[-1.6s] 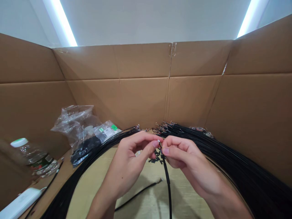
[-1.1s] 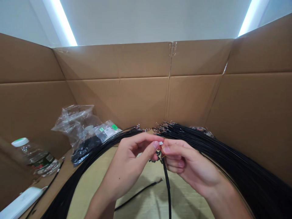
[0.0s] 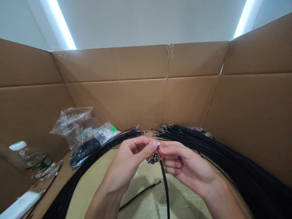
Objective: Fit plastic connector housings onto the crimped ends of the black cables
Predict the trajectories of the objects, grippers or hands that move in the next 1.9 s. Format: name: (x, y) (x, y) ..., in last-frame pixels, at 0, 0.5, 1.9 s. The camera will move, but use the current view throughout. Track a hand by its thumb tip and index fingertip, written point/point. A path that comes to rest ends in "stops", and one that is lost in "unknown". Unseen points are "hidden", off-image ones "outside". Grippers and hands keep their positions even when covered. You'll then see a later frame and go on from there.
right hand: (158, 152)/(165, 155) (160, 151)/(164, 154) (155, 151)/(157, 155)

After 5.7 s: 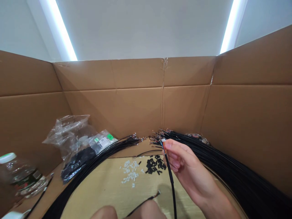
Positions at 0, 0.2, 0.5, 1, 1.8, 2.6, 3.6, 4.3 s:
black cable with crimped wires: (172, 181) (168, 186) (161, 186) (165, 185) (165, 190) (167, 190) stops
small white connector housing: (163, 141) (159, 145) hidden hidden hidden hidden hidden hidden
right hand: (164, 142)/(168, 153) (159, 148)/(161, 158) (154, 154)/(153, 163) (157, 149)/(155, 160) (150, 148)/(150, 158) (155, 146)/(154, 156) (151, 152)/(150, 153) (154, 149)/(154, 152)

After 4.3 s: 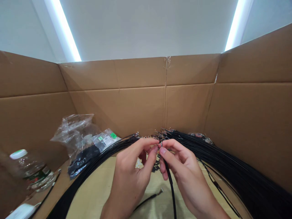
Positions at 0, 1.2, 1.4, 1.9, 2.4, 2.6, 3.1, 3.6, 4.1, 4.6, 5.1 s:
black cable with crimped wires: (172, 185) (170, 186) (171, 186) (171, 187) (168, 188) (167, 188) (167, 190) (165, 189) (166, 188) (163, 189) (163, 191)
left hand: (155, 148)/(160, 146) (158, 147)/(161, 149) (158, 147)/(163, 152) (159, 150)/(162, 154) (157, 148)/(159, 154) (156, 148)/(158, 153) (158, 155)/(163, 160) (155, 149)/(158, 156) (157, 151)/(160, 152) (158, 151)/(165, 151) (157, 154)/(162, 151)
right hand: (158, 146)/(158, 150) (158, 146)/(158, 155) (159, 144)/(158, 155) (159, 147)/(158, 157) (159, 150)/(156, 155) (159, 151)/(154, 156) (162, 156)/(158, 160) (160, 153)/(157, 155) (158, 148)/(159, 158) (158, 155)/(155, 157) (157, 157)/(154, 157)

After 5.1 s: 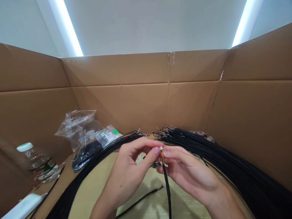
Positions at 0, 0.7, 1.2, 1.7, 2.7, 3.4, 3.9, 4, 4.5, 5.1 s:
black cable with crimped wires: (167, 186) (167, 188) (167, 189) (166, 190) (166, 190) (166, 190) (165, 190) (166, 189) (175, 186) (174, 186)
left hand: (162, 150)/(167, 148) (163, 150)/(165, 151) (166, 151)/(164, 154) (164, 147)/(163, 160) (166, 147)/(161, 159) (166, 151)/(161, 157) (159, 143)/(158, 153) (159, 145)/(159, 149) (162, 148)/(158, 155) (157, 145)/(163, 140)
right hand: (162, 153)/(158, 153) (162, 155)/(160, 156) (162, 155)/(159, 158) (162, 157)/(158, 159) (161, 154)/(157, 158) (159, 154)/(154, 156) (157, 157)/(156, 157) (157, 154)/(157, 155) (165, 143)/(165, 141) (163, 146)/(165, 145)

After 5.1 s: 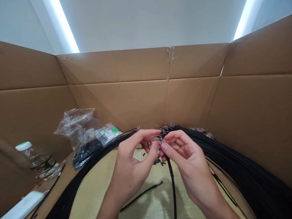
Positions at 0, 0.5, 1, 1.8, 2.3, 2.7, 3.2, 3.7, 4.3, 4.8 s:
black cable with crimped wires: (173, 182) (172, 182) (170, 182) (169, 183) (169, 183) (168, 184) (164, 185) (170, 183) (167, 185) (167, 185)
left hand: (156, 142)/(162, 136) (157, 141)/(162, 142) (156, 141)/(160, 144) (157, 144)/(160, 149) (157, 145)/(161, 146) (158, 147)/(166, 149) (155, 144)/(157, 150) (159, 148)/(163, 144) (161, 146)/(167, 146) (159, 145)/(164, 142)
right hand: (161, 142)/(164, 141) (160, 140)/(160, 143) (161, 139)/(160, 147) (161, 145)/(162, 150) (163, 145)/(162, 148) (163, 150)/(161, 155) (160, 147)/(158, 148) (163, 142)/(162, 147) (161, 149)/(161, 151) (161, 149)/(159, 150)

